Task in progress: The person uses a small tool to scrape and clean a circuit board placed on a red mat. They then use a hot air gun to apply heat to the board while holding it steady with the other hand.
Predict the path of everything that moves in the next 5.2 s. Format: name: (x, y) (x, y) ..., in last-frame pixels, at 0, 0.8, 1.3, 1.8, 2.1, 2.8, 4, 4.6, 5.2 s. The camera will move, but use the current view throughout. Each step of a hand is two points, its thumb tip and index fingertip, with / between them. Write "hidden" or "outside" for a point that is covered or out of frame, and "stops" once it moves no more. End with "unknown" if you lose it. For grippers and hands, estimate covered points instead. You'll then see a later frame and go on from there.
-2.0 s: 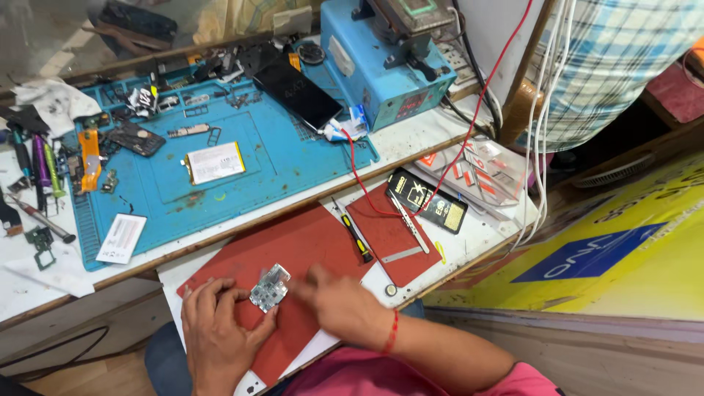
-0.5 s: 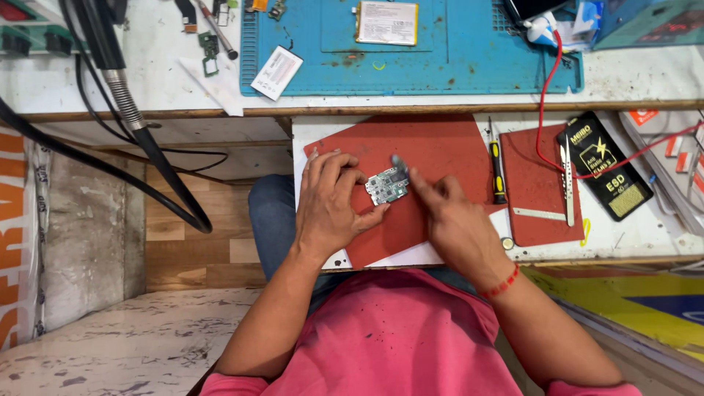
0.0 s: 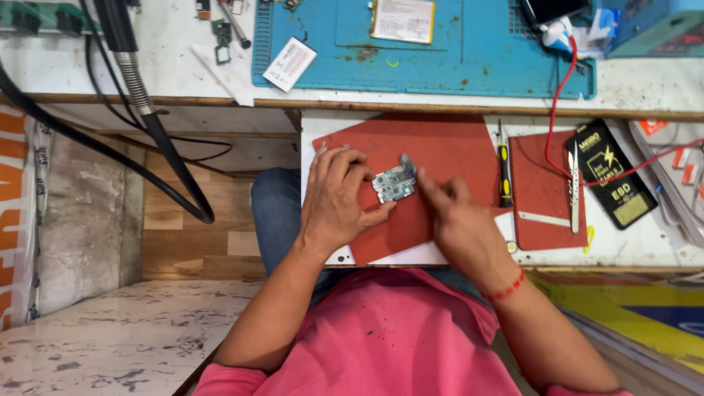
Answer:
purple toothbrush: (416, 174) (410, 172) (417, 181) (401, 191) (404, 187) (600, 234) hidden (393, 191) (396, 189)
small green circuit board: (395, 184) (394, 186) (393, 187) (396, 179) (394, 181) (396, 180) (394, 167) stops
left hand: (389, 204)/(370, 180) (389, 207)/(369, 181) (388, 208)/(368, 182) (388, 201)/(368, 175) (387, 203)/(367, 177) (383, 201)/(365, 177) (384, 191)/(366, 168) stops
right hand: (443, 216)/(423, 178) (442, 216)/(422, 176) (440, 212)/(419, 177) (433, 218)/(401, 187) (434, 216)/(410, 181) (586, 222)/(574, 212) (463, 305)/(419, 278) (429, 218)/(400, 182) (438, 213)/(406, 174)

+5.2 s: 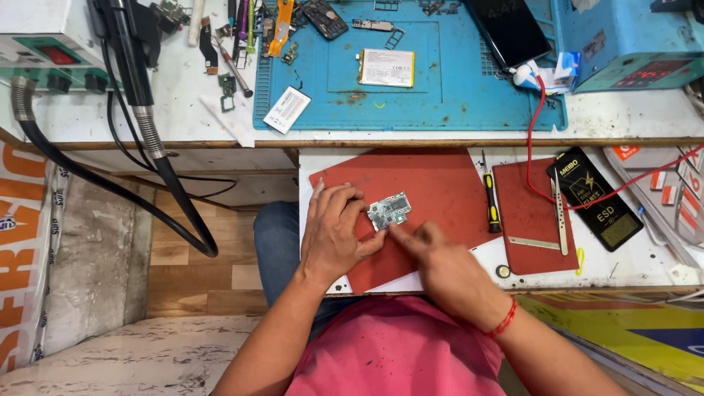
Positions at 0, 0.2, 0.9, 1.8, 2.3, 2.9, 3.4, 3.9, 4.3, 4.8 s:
purple toothbrush: (391, 228) (390, 227) (443, 218) (456, 232) stops
black hot air gun with hose: (129, 55) (129, 55) (129, 55) (380, 261) (314, 284) (312, 262) (315, 257) (317, 256) (316, 258) (313, 251)
left hand: (381, 232)/(363, 206) (381, 232)/(366, 205) (307, 183)/(279, 167) (387, 273)/(361, 262) (344, 257)/(345, 234) (343, 254)/(336, 234) (350, 248)/(340, 229) (351, 247)/(342, 228) (346, 243)/(339, 225) (343, 240)/(339, 221)
right hand: (431, 249)/(399, 212) (428, 254)/(393, 218) (453, 218)/(454, 188) (416, 232)/(417, 213) (380, 275)/(396, 251) (422, 269)/(435, 249) (411, 276)/(416, 259) (411, 276)/(413, 257) (419, 229)/(411, 201) (415, 214)/(411, 189)

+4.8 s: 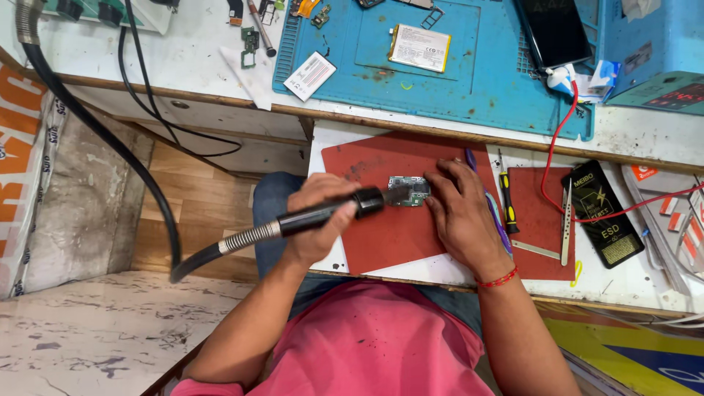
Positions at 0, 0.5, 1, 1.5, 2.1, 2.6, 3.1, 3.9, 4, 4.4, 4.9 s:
black hot air gun with hose: (328, 213) (335, 218) (322, 218) (331, 223) (334, 217) (340, 223) (337, 210) (334, 225) (322, 214) (333, 225) (324, 210)
right hand: (429, 200)/(430, 173) (435, 202)/(432, 177) (433, 195)/(421, 169) (427, 193)/(417, 168) (429, 191)/(421, 168) (424, 190)/(415, 165) (429, 189)/(418, 163) (424, 192)/(417, 167) stops

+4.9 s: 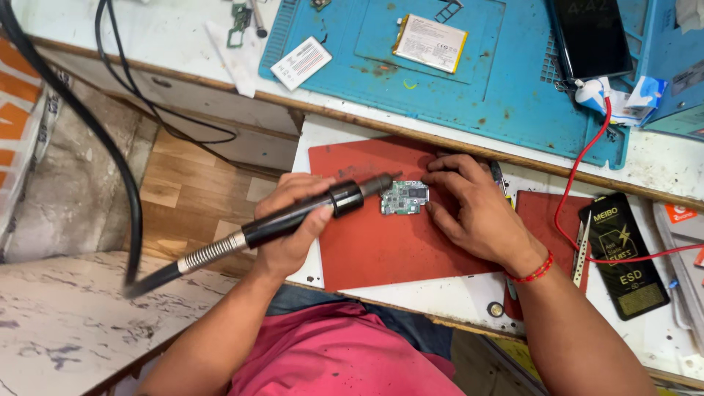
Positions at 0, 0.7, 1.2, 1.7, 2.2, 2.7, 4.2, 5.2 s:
black hot air gun with hose: (303, 216) (310, 219) (316, 243) (315, 229) (309, 222) (310, 234) (299, 236) (307, 253)
left hand: (335, 221)/(335, 196) (344, 224)/(337, 195) (344, 234)/(344, 210) (340, 222)/(339, 195) (335, 213)/(334, 190) (337, 229)/(339, 208) (334, 236)/(329, 212) (336, 249)/(331, 225)
right hand: (430, 207)/(425, 178) (431, 205)/(427, 175) (433, 205)/(426, 177) (434, 206)/(429, 175) (433, 205)/(427, 175) (431, 205)/(426, 176) (425, 216)/(416, 186) (422, 215)/(414, 187)

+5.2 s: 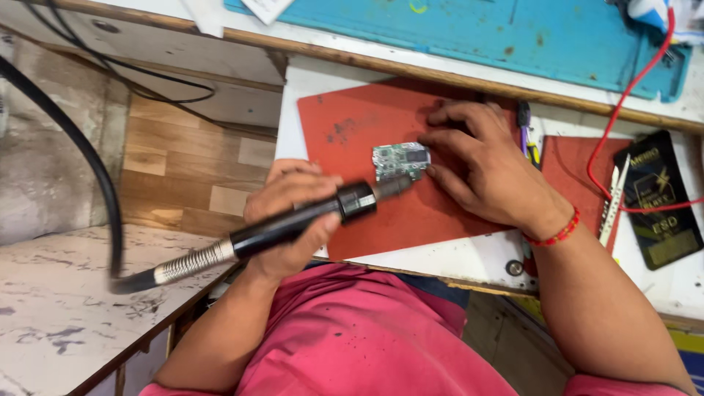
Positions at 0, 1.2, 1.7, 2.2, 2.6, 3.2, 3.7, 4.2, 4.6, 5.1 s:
black hot air gun with hose: (303, 221) (298, 200) (288, 210) (311, 236) (276, 206) (287, 218) (287, 214) (297, 232) (291, 211) (297, 220)
left hand: (336, 215)/(329, 187) (331, 195)/(325, 169) (323, 203)/(323, 182) (338, 220)/(336, 194) (318, 205)/(314, 181) (319, 206)/(313, 182) (323, 214)/(316, 188) (338, 235)/(329, 202) (331, 212)/(320, 178) (338, 217)/(326, 186)
right hand: (433, 172)/(424, 140) (652, 124)/(502, 62) (478, 145)/(513, 160) (445, 159)/(458, 157) (435, 176)/(424, 127) (428, 177)/(423, 140) (431, 171)/(429, 138) (432, 171)/(425, 135) stops

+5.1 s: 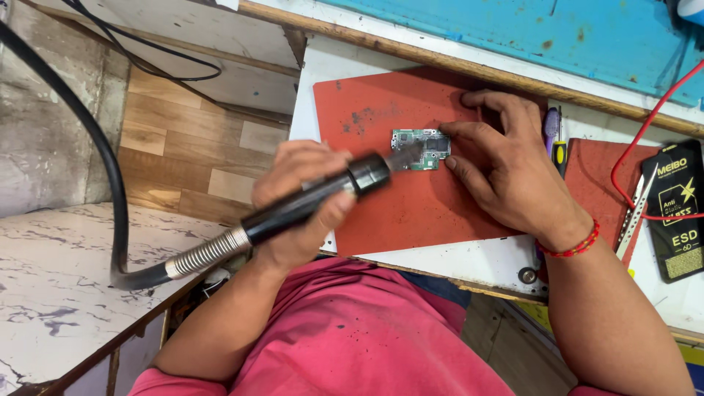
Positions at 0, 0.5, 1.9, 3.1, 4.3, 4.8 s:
black hot air gun with hose: (315, 202) (308, 210) (314, 209) (315, 213) (309, 204) (297, 201)
left hand: (357, 201)/(346, 169) (348, 204)/(343, 178) (352, 208)/(342, 175) (351, 202)/(342, 181) (343, 197)/(334, 171) (336, 198)/(323, 170)
right hand: (454, 163)/(445, 127) (454, 161)/(449, 126) (451, 163)/(448, 129) (451, 161)/(448, 129) (441, 174)/(440, 120) (446, 175)/(439, 131)

